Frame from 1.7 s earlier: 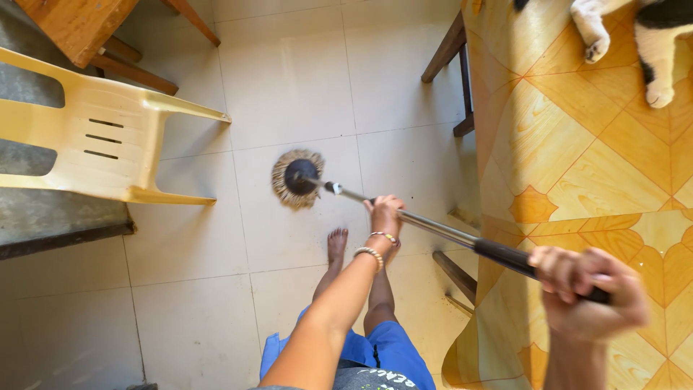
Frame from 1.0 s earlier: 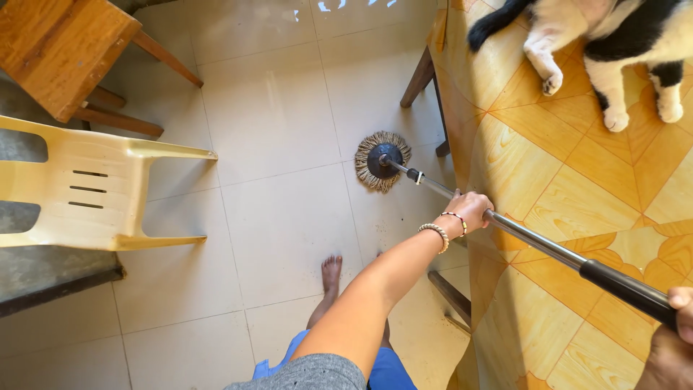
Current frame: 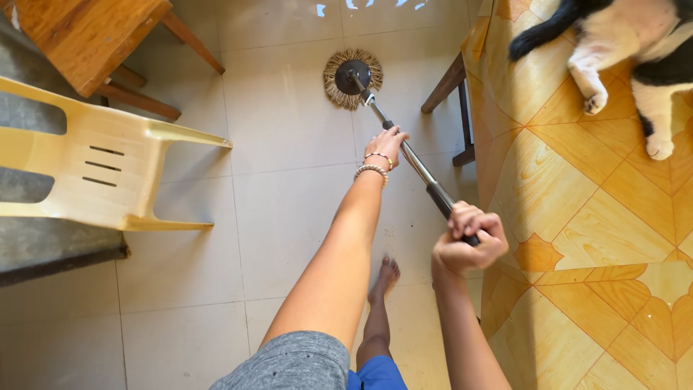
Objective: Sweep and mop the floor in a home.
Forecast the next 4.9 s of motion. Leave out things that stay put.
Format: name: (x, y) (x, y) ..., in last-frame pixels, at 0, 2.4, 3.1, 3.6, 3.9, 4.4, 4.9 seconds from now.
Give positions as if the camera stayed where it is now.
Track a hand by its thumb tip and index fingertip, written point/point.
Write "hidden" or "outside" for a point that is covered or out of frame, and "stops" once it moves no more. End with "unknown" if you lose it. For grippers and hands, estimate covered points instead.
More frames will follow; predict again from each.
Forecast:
spin mop with metal handle and round head: (387, 125) (357, 290) (239, 358) outside (241, 363) (367, 337) (445, 346)
left hand: (391, 158)/(406, 141) (416, 284)/(402, 285) (308, 317)/(303, 323) (284, 334)/(267, 329) (322, 303)/(304, 307) (439, 293)/(423, 290) (516, 309)/(500, 303)
right hand: (483, 231)/(474, 233) (621, 286)/(620, 315) outside outside outside outside outside

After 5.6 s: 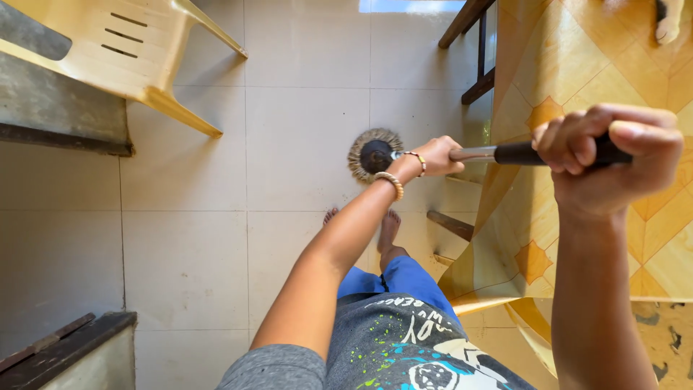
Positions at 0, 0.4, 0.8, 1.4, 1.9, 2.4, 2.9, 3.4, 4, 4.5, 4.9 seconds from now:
spin mop with metal handle and round head: (417, 156) (330, 173) (287, 209) (328, 229) (448, 222) (463, 240) (354, 298) (267, 344) (226, 352) (269, 330) (246, 330)
left hand: (460, 167)/(452, 168) (379, 171)/(372, 171) (312, 209)/(303, 207) (370, 203)/(373, 196) (496, 194)/(493, 185) (508, 218)/(497, 220) (409, 259)/(401, 257) (338, 296)/(333, 292) (296, 305)/(291, 309) (338, 284)/(334, 291) (318, 287)/(316, 293)
right hand: (630, 126)/(592, 166) (468, 118)/(455, 155) (298, 212)/(321, 229) (406, 226)/(420, 248) (599, 204)/(604, 240) (608, 268)/(600, 287) (448, 386)/(456, 369) outside outside outside outside

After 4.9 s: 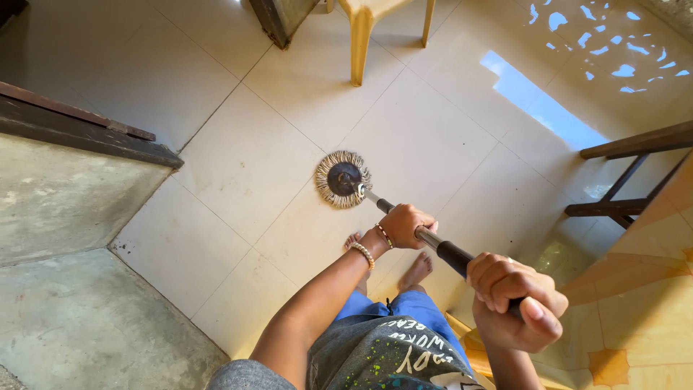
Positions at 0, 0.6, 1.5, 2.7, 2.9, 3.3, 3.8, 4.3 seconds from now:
spin mop with metal handle and round head: (384, 206) (331, 169) (380, 177) (251, 55) (223, 47) (196, 89) (140, 137) (171, 150)
left hand: (432, 228)/(424, 232) (364, 200)/(362, 199) (425, 198)/(418, 201) (320, 82)/(311, 82) (293, 53)/(289, 59) (259, 71)/(262, 80) (210, 127)/(209, 133) (243, 144)/(241, 146)
right hand: (529, 308)/(500, 306) (412, 250)/(402, 260) (516, 254)/(497, 261) (296, 36)/(299, 63) outside outside (167, 51)/(174, 67) (216, 95)/(221, 108)

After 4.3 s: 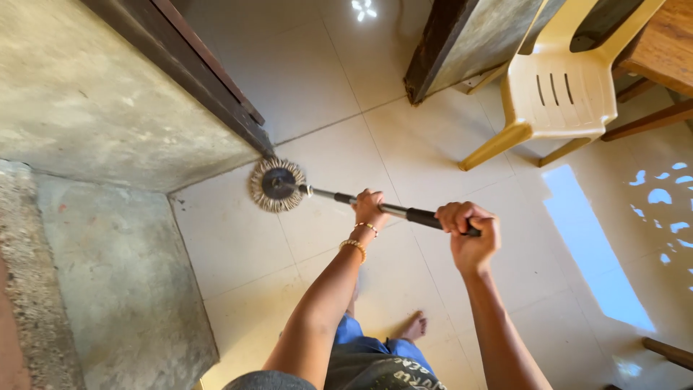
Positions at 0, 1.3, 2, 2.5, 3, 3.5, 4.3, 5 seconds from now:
spin mop with metal handle and round head: (344, 198) (366, 100) (315, 100) (304, 124) (394, 149) (438, 139) (324, 182) (239, 188)
left hand: (385, 205)/(382, 206) (400, 128)/(397, 129) (360, 124)/(352, 126) (347, 135)/(343, 138) (443, 153)/(435, 157) (498, 137)/(483, 144) (379, 181)/(375, 182) (303, 181)/(299, 185)
right hand: (474, 220)/(466, 229) (452, 133)/(448, 145) (399, 109)/(398, 123) (377, 119)/(380, 136) (529, 141)/(530, 169) (653, 89)/(626, 109) (484, 135)/(471, 152) (333, 148)/(335, 160)

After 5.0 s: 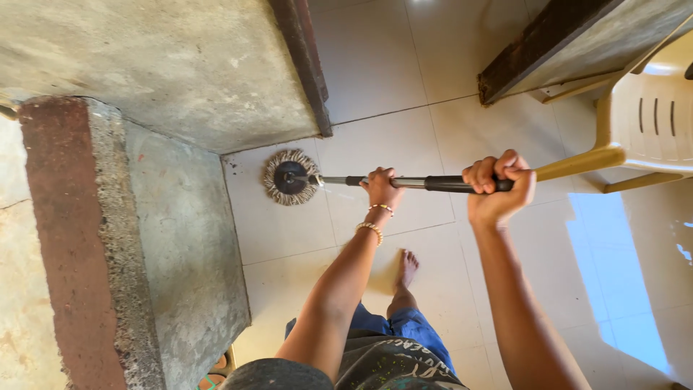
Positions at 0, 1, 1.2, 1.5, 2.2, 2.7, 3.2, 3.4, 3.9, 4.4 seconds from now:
spin mop with metal handle and round head: (354, 181) (492, 125) (513, 110) (523, 84) (508, 49) (461, 46) (443, 78) (449, 87) (450, 134) (348, 156)
left hand: (401, 180)/(396, 183) (532, 151)/(528, 156) (541, 149)/(539, 151) (533, 133)/(537, 131) (521, 94)/(519, 94) (480, 80)/(478, 86) (475, 90)/(473, 95) (483, 96)/(479, 101) (506, 138)/(499, 145) (398, 165)/(393, 162)
right hand: (512, 169)/(508, 182) outside/(679, 184) (684, 179)/(661, 174) (647, 153)/(623, 153) (633, 90)/(627, 104) (589, 67)/(580, 82) (625, 40)/(613, 56) (642, 41)/(631, 60) outside/(686, 109) (515, 118)/(496, 133)

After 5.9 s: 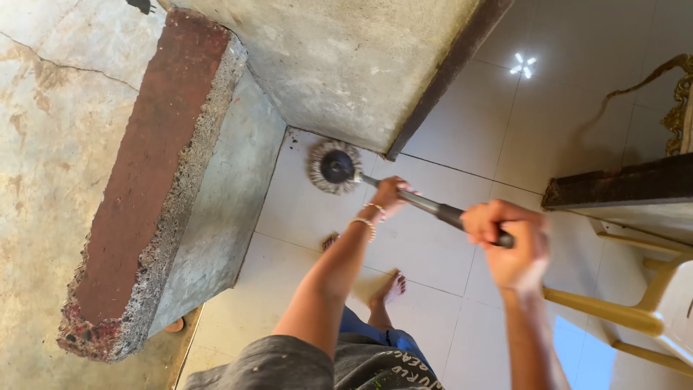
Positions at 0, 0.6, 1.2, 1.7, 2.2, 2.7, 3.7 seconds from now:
spin mop with metal handle and round head: (376, 183) (413, 175) (356, 151) (318, 144) (333, 154) (417, 180) (367, 168)
left hand: (415, 200)/(413, 195) (455, 199)/(445, 203) (390, 177)/(384, 178) (350, 174)/(348, 173) (394, 172)/(393, 162) (495, 183)/(484, 164) (427, 180)/(429, 176)
right hand: (507, 228)/(498, 241) (622, 213)/(588, 230) (527, 183)/(497, 199) (429, 187)/(419, 194) (437, 156)/(433, 172) (572, 140)/(570, 174) (512, 129)/(496, 166)

